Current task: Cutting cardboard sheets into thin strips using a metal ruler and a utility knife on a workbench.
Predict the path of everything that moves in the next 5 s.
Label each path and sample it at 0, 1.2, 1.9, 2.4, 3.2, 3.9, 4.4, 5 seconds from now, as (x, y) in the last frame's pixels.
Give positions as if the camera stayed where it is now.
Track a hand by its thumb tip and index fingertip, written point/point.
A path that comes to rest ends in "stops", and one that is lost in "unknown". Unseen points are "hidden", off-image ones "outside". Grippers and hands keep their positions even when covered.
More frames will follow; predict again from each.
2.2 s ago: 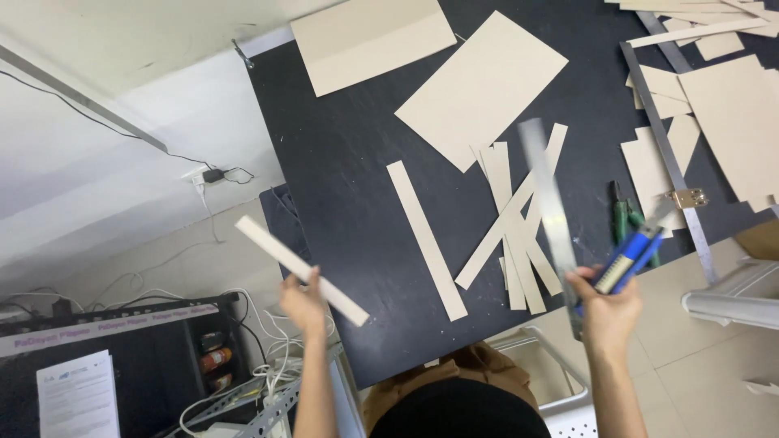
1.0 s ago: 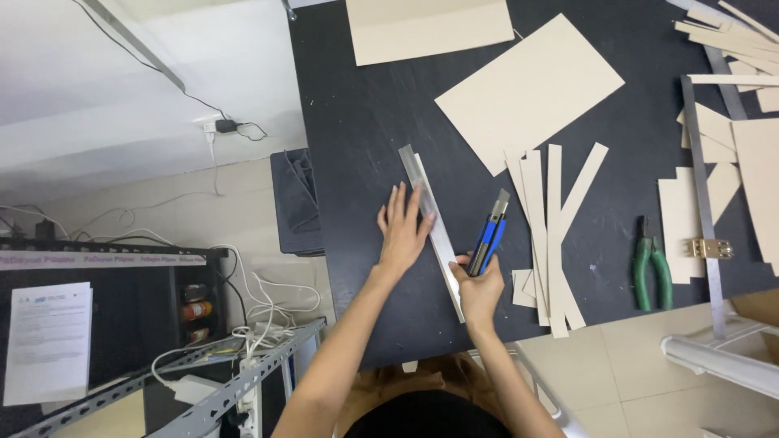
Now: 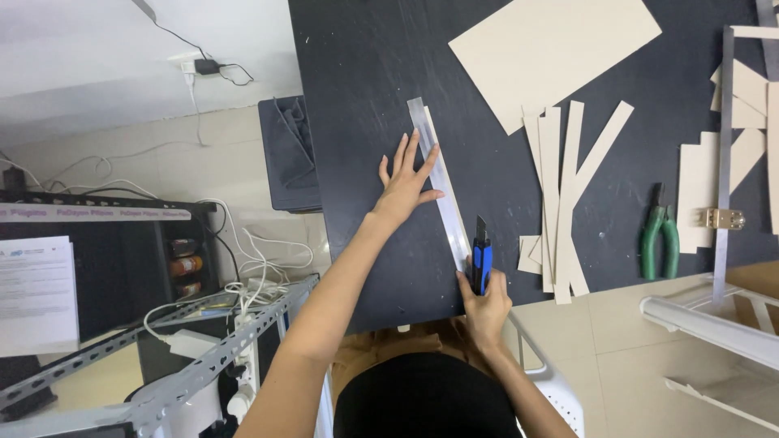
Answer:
blue utility knife: (481, 258) (475, 256) (444, 148) (438, 138) (447, 134) (495, 316) (439, 124) (476, 252)
left hand: (444, 194)/(440, 147) (441, 199)/(430, 155) (438, 209)/(428, 153) (446, 227)/(430, 155) stops
right hand: (460, 272)/(475, 275) (462, 280)/(475, 276) (443, 172)/(450, 138) (447, 162)/(440, 129) (452, 162)/(448, 127) (509, 359)/(495, 315) (442, 153)/(440, 121) (486, 288)/(473, 247)

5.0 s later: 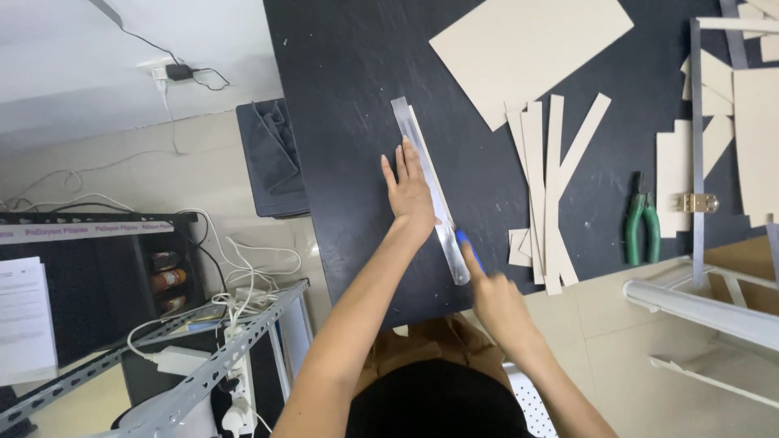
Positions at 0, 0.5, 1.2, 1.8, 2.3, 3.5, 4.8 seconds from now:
metal ruler: (431, 192) (433, 193) (431, 197) (421, 195) (365, 219) (430, 198) (509, 222)
blue utility knife: (467, 249) (485, 221) (447, 185) (432, 180) (430, 179) (552, 177) (723, 230)
bunch of cardboard strips: (548, 192) (548, 192) (548, 192) (548, 192) (548, 192) (553, 185) (702, 227)
thin cardboard sliver: hidden hidden hidden hidden hidden (447, 199) (551, 207)
left hand: (436, 221)/(415, 154) (438, 226)/(415, 154) (433, 225)/(413, 154) (406, 209)/(394, 173) (371, 223)/(315, 186) (447, 208)/(427, 200) (507, 224)/(501, 230)
right hand: (479, 285)/(464, 245) (495, 259)/(488, 214) (459, 208)/(449, 181) (420, 220)/(442, 206) (434, 220)/(443, 206) (537, 214)/(560, 194) (678, 258)/(714, 254)

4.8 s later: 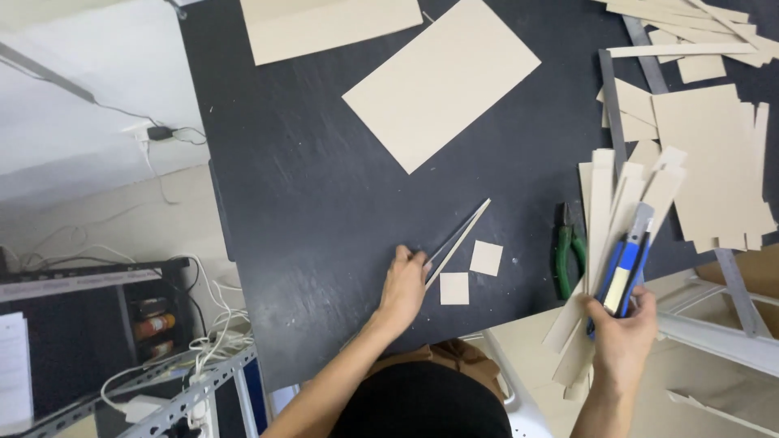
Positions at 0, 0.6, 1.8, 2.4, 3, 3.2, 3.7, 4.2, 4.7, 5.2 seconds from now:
metal ruler: (428, 263) (486, 256) (466, 259) (510, 255) (527, 283) (458, 248) (343, 113) (333, 212) (308, 314) (321, 233)
blue utility knife: (627, 265) (646, 272) (663, 302) (615, 275) (576, 219) (560, 211) (531, 229) (482, 190) (446, 207) (366, 247)
cardboard sheet: (441, 82) (441, 82) (441, 82) (441, 82) (441, 82) (441, 82) (451, 83) (406, 155) (366, 213) (366, 213)
bunch of cardboard strips: (612, 262) (628, 267) (648, 296) (599, 272) (560, 226) (548, 224) (528, 217) stops
thin cardboard sliver: (455, 248) (490, 241) (472, 262) (554, 213) stops
small cardboard square: (454, 288) hidden (488, 283) hidden hidden hidden (547, 287) stops
small cardboard square: (487, 258) (503, 252) (536, 242) stops
left hand: (426, 265)/(422, 272) (484, 266)/(483, 258) (467, 267)/(474, 267) (511, 242)/(521, 240) (532, 276)/(537, 277) (455, 231)/(467, 231) (382, 113)/(353, 82) (353, 220)/(335, 199) (308, 295)/(312, 291) (314, 212)/(295, 186)
right hand: (587, 296)/(623, 291) (599, 301)/(633, 299) (615, 323)/(647, 323) (579, 309)/(606, 302) (548, 256)/(572, 239) (535, 250)/(557, 233) (506, 260)/(522, 250) (458, 215)/(474, 202) (425, 240)/(442, 225) (344, 287)/(369, 261)

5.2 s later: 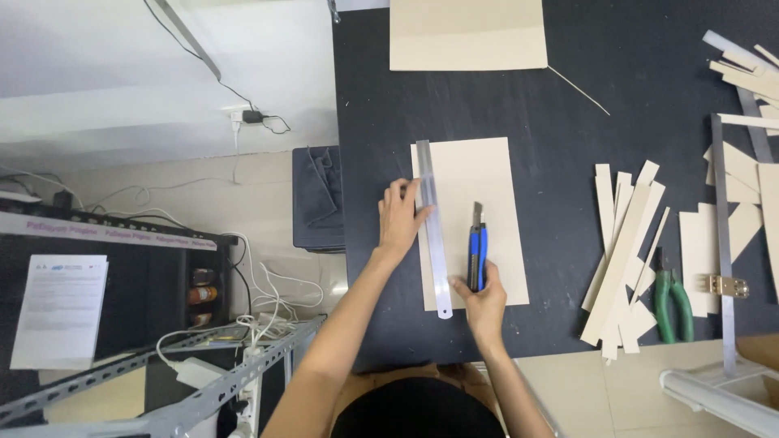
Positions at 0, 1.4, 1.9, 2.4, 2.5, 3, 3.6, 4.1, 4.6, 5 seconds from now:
metal ruler: (433, 229) (421, 222) (421, 218) (422, 219) stops
blue utility knife: (477, 249) (442, 279) (440, 277) (435, 276) (433, 276) (434, 278) (432, 165) (431, 180) (453, 336) (435, 160)
left hand: (431, 208)/(418, 182) (422, 217)/(425, 181) (423, 218)/(424, 181) (423, 217)/(424, 182) (422, 218)/(423, 183) (425, 240)/(419, 181) (423, 229)/(420, 178) (422, 227)/(422, 177) (429, 237)/(423, 173) (422, 237)/(421, 177)
right hand: (451, 283)/(475, 262) (425, 301)/(446, 289) (425, 303)/(447, 289) (426, 304)/(441, 289) (425, 304)/(440, 289) (425, 305)/(440, 290) (429, 194)/(437, 167) (432, 211)/(432, 175) (460, 370)/(465, 331) (437, 193)/(436, 161)

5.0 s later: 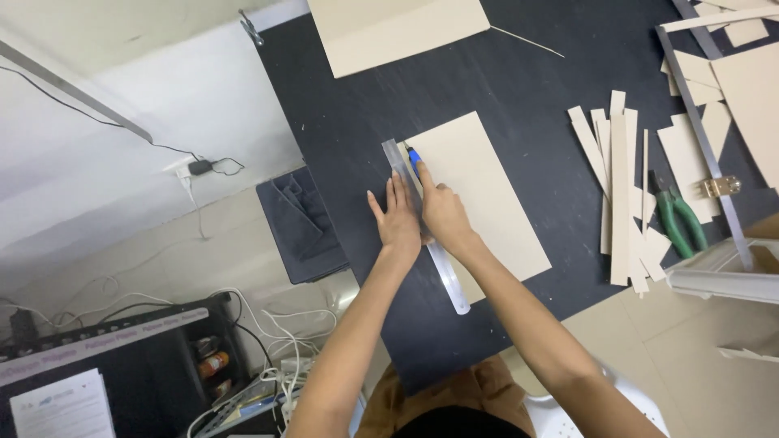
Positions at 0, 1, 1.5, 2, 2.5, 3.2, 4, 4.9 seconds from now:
metal ruler: (425, 229) (426, 229) (425, 231) (426, 232) (402, 253) (346, 288) (442, 219) (438, 214)
blue utility knife: (416, 164) (419, 164) (422, 190) (502, 342) (440, 239) (417, 248) (704, 224) (479, 275)
cardboard strip: hidden hidden hidden hidden (412, 196) (424, 221) (650, 195) (643, 198)
left hand: (425, 242)/(405, 183) (423, 244)/(405, 183) (422, 247)/(405, 185) (429, 247)/(403, 185) (408, 273)/(376, 211) (351, 291)/(316, 269) (446, 225)/(423, 190) (444, 236)/(434, 188)
right hand: (429, 196)/(418, 164) (431, 191)/(421, 160) (423, 214)/(414, 183) (521, 360)/(496, 327) (438, 275)/(449, 262) (441, 275)/(438, 265) (658, 255)/(683, 247) (470, 299)/(483, 281)

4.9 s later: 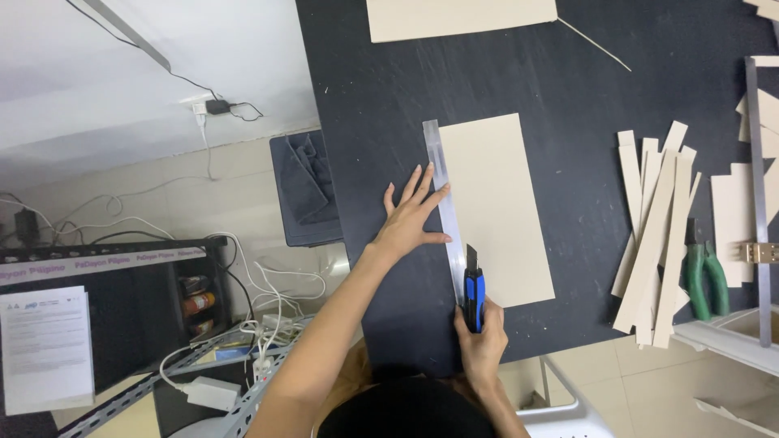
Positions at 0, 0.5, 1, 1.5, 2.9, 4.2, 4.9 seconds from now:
blue utility knife: (473, 290) (474, 288) (475, 280) (448, 161) (447, 155) (453, 182) (553, 264)
left hand: (447, 242)/(448, 188) (446, 242)/(448, 190) (448, 244)/(439, 177) (450, 246)/(441, 181) (450, 253)/(439, 182) (449, 254)/(439, 183) (466, 246)/(432, 180)
right hand: (458, 312)/(477, 296) (458, 312)/(475, 302) (463, 310)/(479, 296) (450, 194)/(451, 161) (437, 181)/(447, 151) (458, 209)/(452, 173) (522, 302)/(537, 315)

